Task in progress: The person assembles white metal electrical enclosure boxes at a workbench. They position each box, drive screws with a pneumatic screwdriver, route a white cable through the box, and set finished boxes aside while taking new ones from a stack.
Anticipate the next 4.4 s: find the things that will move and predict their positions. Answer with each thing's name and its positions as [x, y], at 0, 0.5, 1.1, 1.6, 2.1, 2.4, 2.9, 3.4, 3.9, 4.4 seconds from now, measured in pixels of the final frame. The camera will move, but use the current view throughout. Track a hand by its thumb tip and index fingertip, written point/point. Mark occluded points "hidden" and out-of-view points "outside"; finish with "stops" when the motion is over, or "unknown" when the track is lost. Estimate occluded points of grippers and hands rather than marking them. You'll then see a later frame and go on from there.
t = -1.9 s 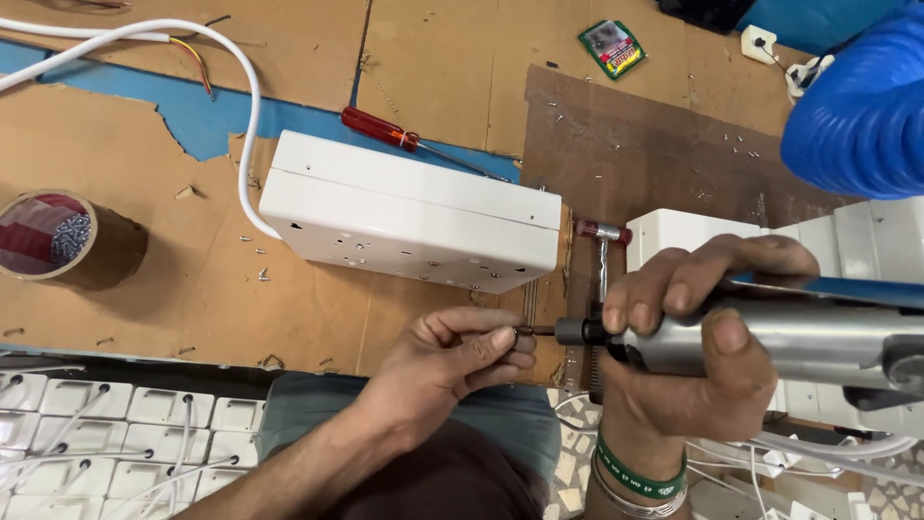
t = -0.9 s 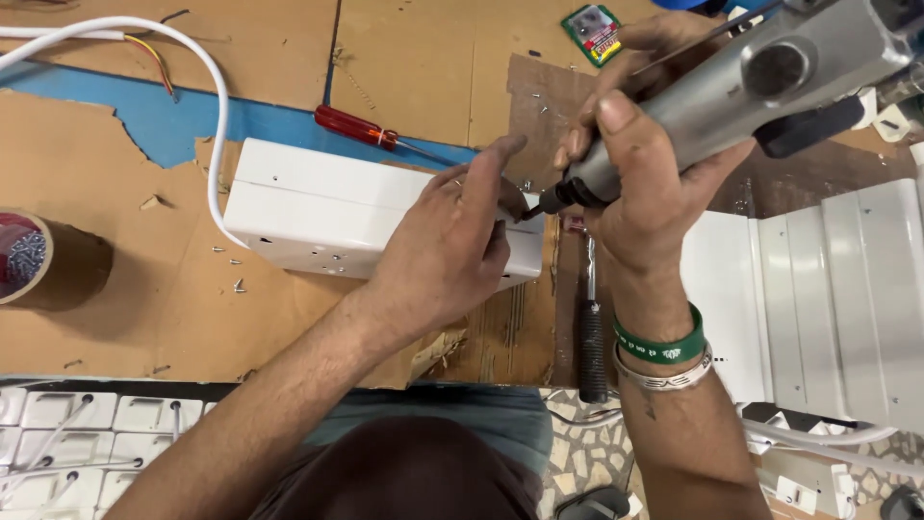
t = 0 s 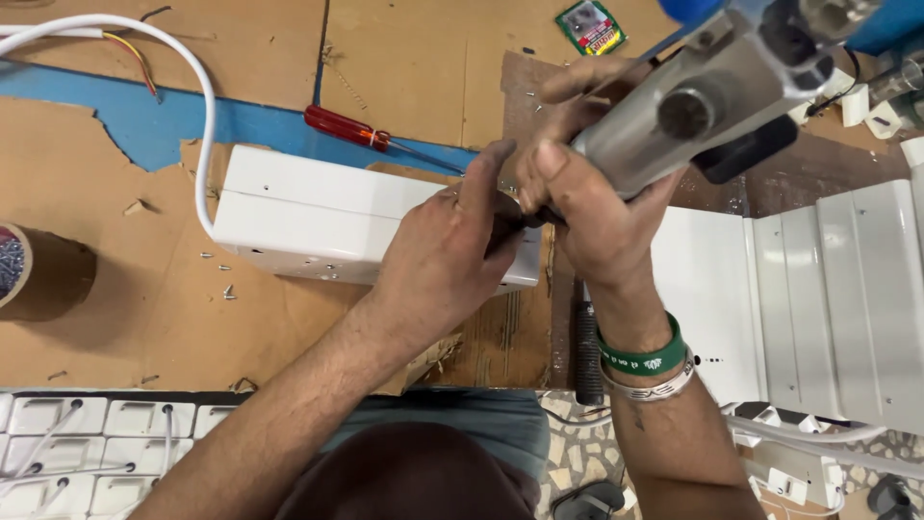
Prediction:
silver pneumatic screwdriver: [664, 127] [672, 111] [629, 135] [658, 176] [634, 221] [639, 223] [608, 233] [602, 215] [520, 151] [477, 148]
small silver screw: hidden hidden hidden hidden hidden hidden hidden hidden [266, 279] [289, 264]
left hand: [511, 236]/[498, 138] [494, 245]/[499, 139] [369, 273]/[347, 239] [166, 265]/[161, 250] [206, 255]/[204, 251] [202, 254]/[197, 260] [209, 246]/[200, 250] [210, 254]/[193, 250] [233, 275]/[251, 253] [261, 281]/[284, 254]
right hand: [543, 141]/[572, 89] [558, 136]/[575, 104] [617, 105]/[614, 138] [707, 162]/[671, 180] [679, 179]/[634, 220] [678, 181]/[637, 203] [639, 189]/[612, 228] [593, 174]/[598, 131] [463, 124]/[476, 14] [416, 89]/[427, 4]

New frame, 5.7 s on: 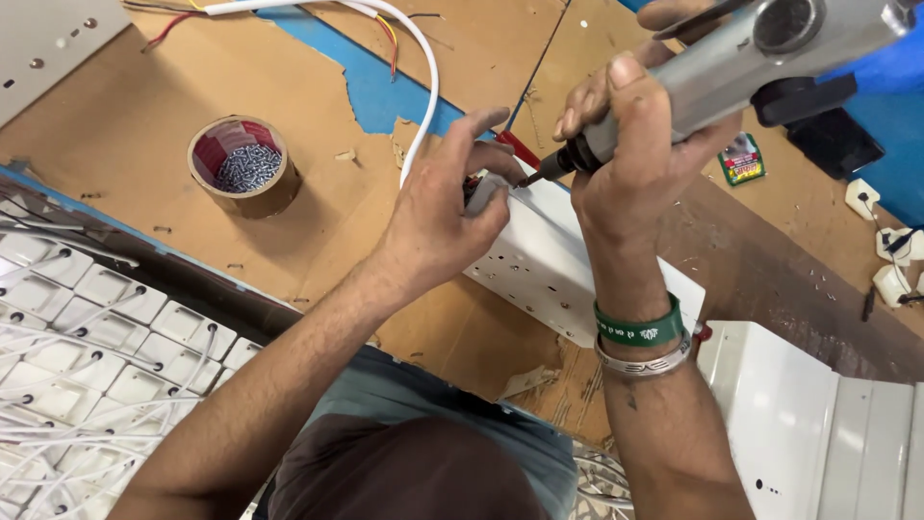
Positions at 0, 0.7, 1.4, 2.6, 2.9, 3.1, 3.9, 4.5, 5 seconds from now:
silver pneumatic screwdriver: [707, 79] [673, 74] [661, 72] [644, 63] [646, 64] [646, 58] [536, 296] [729, 178] [657, 182]
white metal enclosure box: [563, 253] [560, 263] [559, 262] [560, 263] [560, 264] [563, 262] [617, 283] stops
left hand: [499, 192]/[500, 112] [512, 192]/[497, 109] [515, 195]/[493, 111] [540, 200]/[510, 152] [538, 195]/[508, 154] [538, 195]/[511, 148] [544, 306]/[544, 205] [527, 308]/[528, 216] [475, 240]/[469, 163]
right hand: [634, 74]/[680, 36] [580, 80]/[622, 41] [573, 83]/[596, 49] [569, 74]/[583, 59] [574, 79]/[602, 46] [567, 64]/[581, 51] [431, 341]/[454, 270] [662, 221]/[702, 162] [636, 226]/[658, 192]

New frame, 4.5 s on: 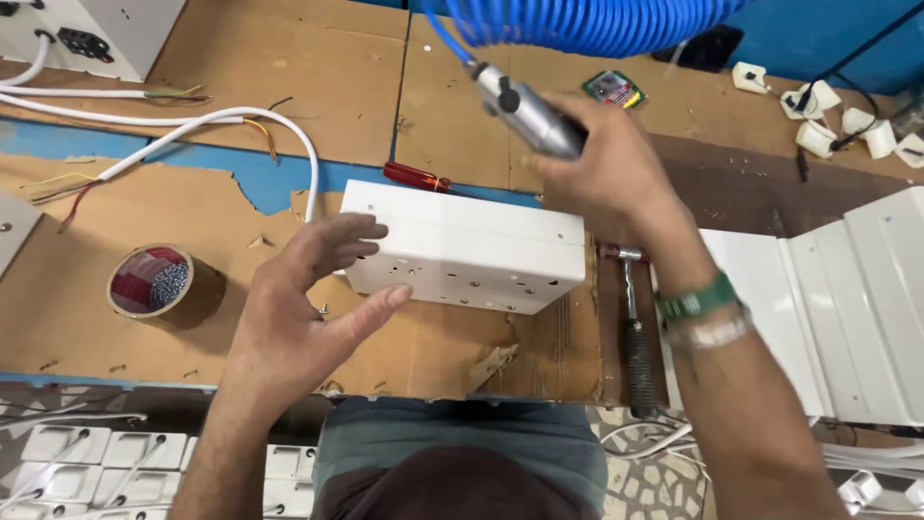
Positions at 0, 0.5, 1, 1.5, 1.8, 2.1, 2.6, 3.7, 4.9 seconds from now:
silver pneumatic screwdriver: [534, 118] [523, 148] [499, 151] stops
white metal enclosure box: [462, 248] [462, 248] [492, 237] [687, 246] [692, 215] [806, 277] [791, 393] [768, 339] [739, 293]
white power cable: [293, 127] [293, 127] [293, 127] [293, 127] [293, 127] [293, 127] [427, 317] [655, 460] hidden
small silver screw: [370, 207] [370, 207] [383, 202] [523, 136] [492, 185] [658, 293] [670, 444] hidden hidden
left hand: [402, 299]/[372, 224] [363, 262]/[332, 201] [388, 278]/[376, 203] [495, 251]/[455, 153] [580, 272]/[538, 137] [632, 380]/[609, 253] [467, 167]/[456, 139] [721, 364]/[666, 337] outside/[704, 466]
right hand: [530, 176]/[543, 113] [544, 188]/[550, 151] [574, 300]/[577, 246] [722, 323]/[709, 270] [594, 300]/[589, 236] [697, 306]/[636, 249] [834, 452]/[795, 426] [819, 377]/[833, 353] [840, 444]/[879, 439]

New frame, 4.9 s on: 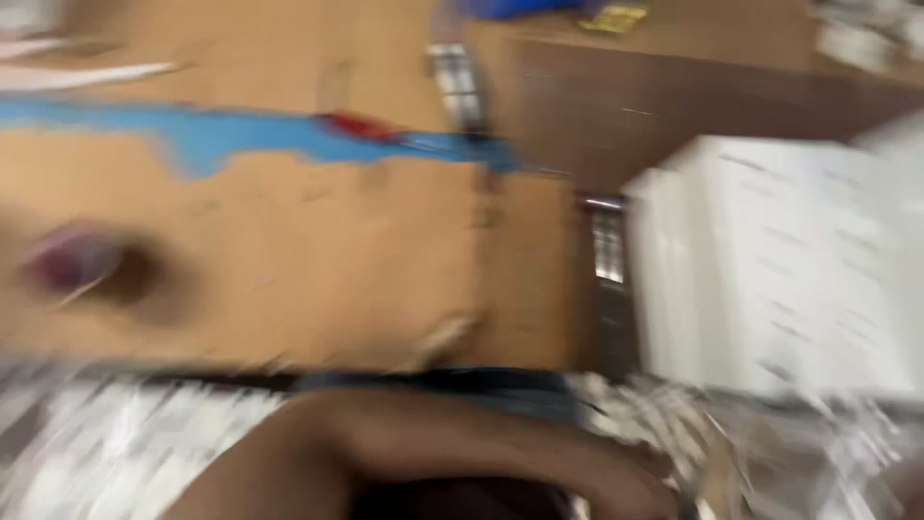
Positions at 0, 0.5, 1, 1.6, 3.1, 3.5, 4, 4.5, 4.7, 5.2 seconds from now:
silver pneumatic screwdriver: [458, 84] [458, 84] [458, 84] [458, 84] [458, 84] [458, 84] [458, 84] [464, 120] [467, 109] [637, 162]
white metal enclosure box: hidden outside outside outside outside [303, 259] [337, 254] [327, 251] stops
tape roll holding screws: [87, 264] [87, 264] [88, 278] [242, 114] [267, 102] stops

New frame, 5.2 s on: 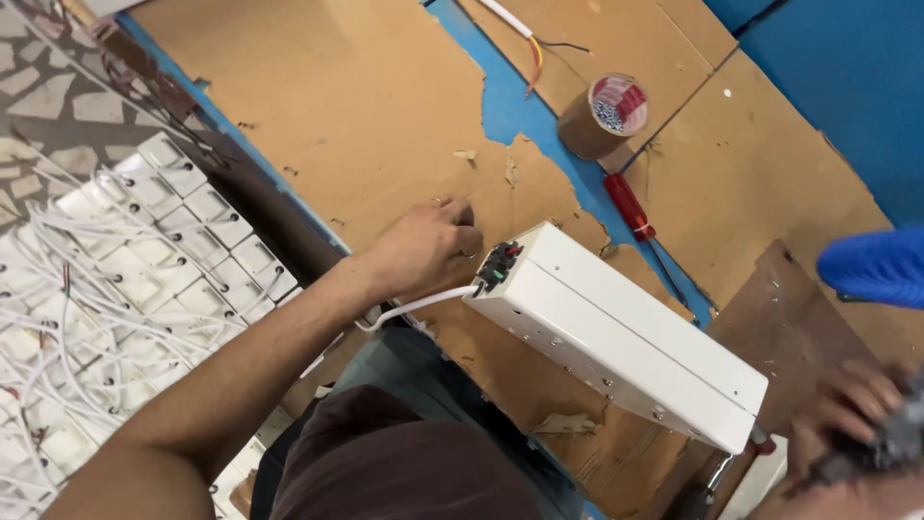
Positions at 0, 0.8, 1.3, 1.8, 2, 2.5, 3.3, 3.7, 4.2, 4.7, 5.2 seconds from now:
silver pneumatic screwdriver: [888, 441] outside [911, 519] [878, 501] [873, 497] [858, 493] outside [742, 440] [676, 432] stops
white metal enclosure box: [618, 339] [618, 339] [618, 339] [618, 339] [618, 339] [618, 339] [618, 339] [618, 339] [644, 299] [648, 319] [638, 327]
red-tipped mallet: [726, 474] [726, 474] [726, 474] [726, 474] [726, 474] [726, 474] [726, 474] [726, 474] [746, 447] [910, 353] [641, 220]
left hand: [471, 265]/[473, 251] [484, 256]/[477, 246] [478, 249]/[496, 222] [487, 249]/[478, 241] [475, 245]/[474, 241] [464, 252]/[478, 241] [477, 205]/[486, 197] [472, 183]/[482, 184] [533, 259]/[535, 202] [553, 323]/[560, 215] [553, 327]/[556, 256]
right hand: [917, 422]/[892, 395] outside outside outside/[921, 457] outside/[906, 448] outside/[887, 448] outside/[848, 508] [719, 451]/[727, 439] [695, 448]/[733, 451] [914, 431]/[901, 362] [686, 238]/[658, 209]

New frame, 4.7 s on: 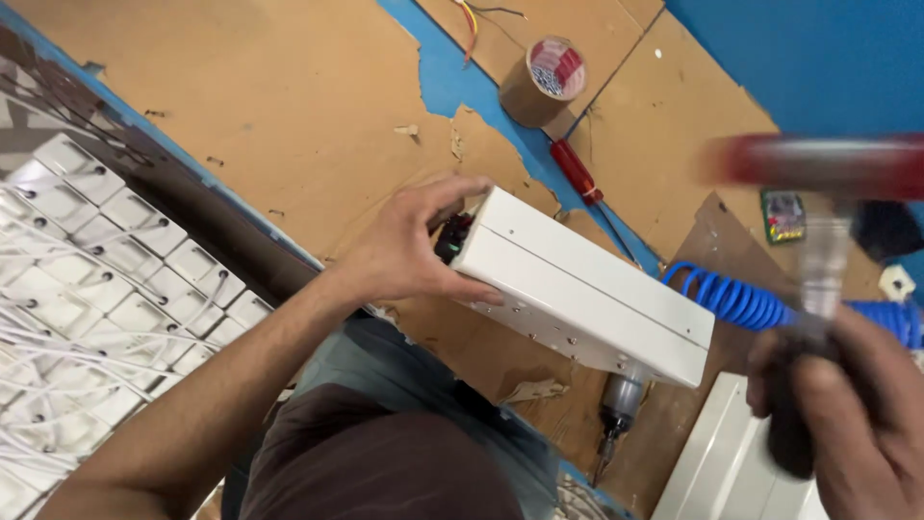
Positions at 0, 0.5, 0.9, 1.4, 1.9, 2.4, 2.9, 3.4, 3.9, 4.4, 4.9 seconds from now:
silver pneumatic screwdriver: [624, 393] [624, 393] [624, 393] [624, 393] [624, 393] [637, 371] outside outside outside outside outside
white metal enclosure box: [585, 286] [577, 295] [567, 288] [611, 302] stops
red-tipped mallet: [816, 296] [514, 178] [502, 167] [901, 329] [712, 431] [695, 413] stops
left hand: [492, 299]/[492, 187] [493, 303]/[492, 230] [489, 296]/[491, 218] [389, 247]/[398, 209] [333, 164]/[353, 153] [393, 252]/[408, 211] [369, 137]/[377, 122] [373, 199]/[364, 192] [608, 367]/[619, 374] [629, 383]/[640, 381] [638, 398]/[645, 389]
right hand: [821, 367]/[810, 306] [611, 201]/[585, 174] [597, 200]/[583, 170] [856, 368]/[877, 341] [674, 435]/[712, 428] [626, 380]/[648, 365] outside/[767, 497] [804, 509]/[799, 506] outside outside outside

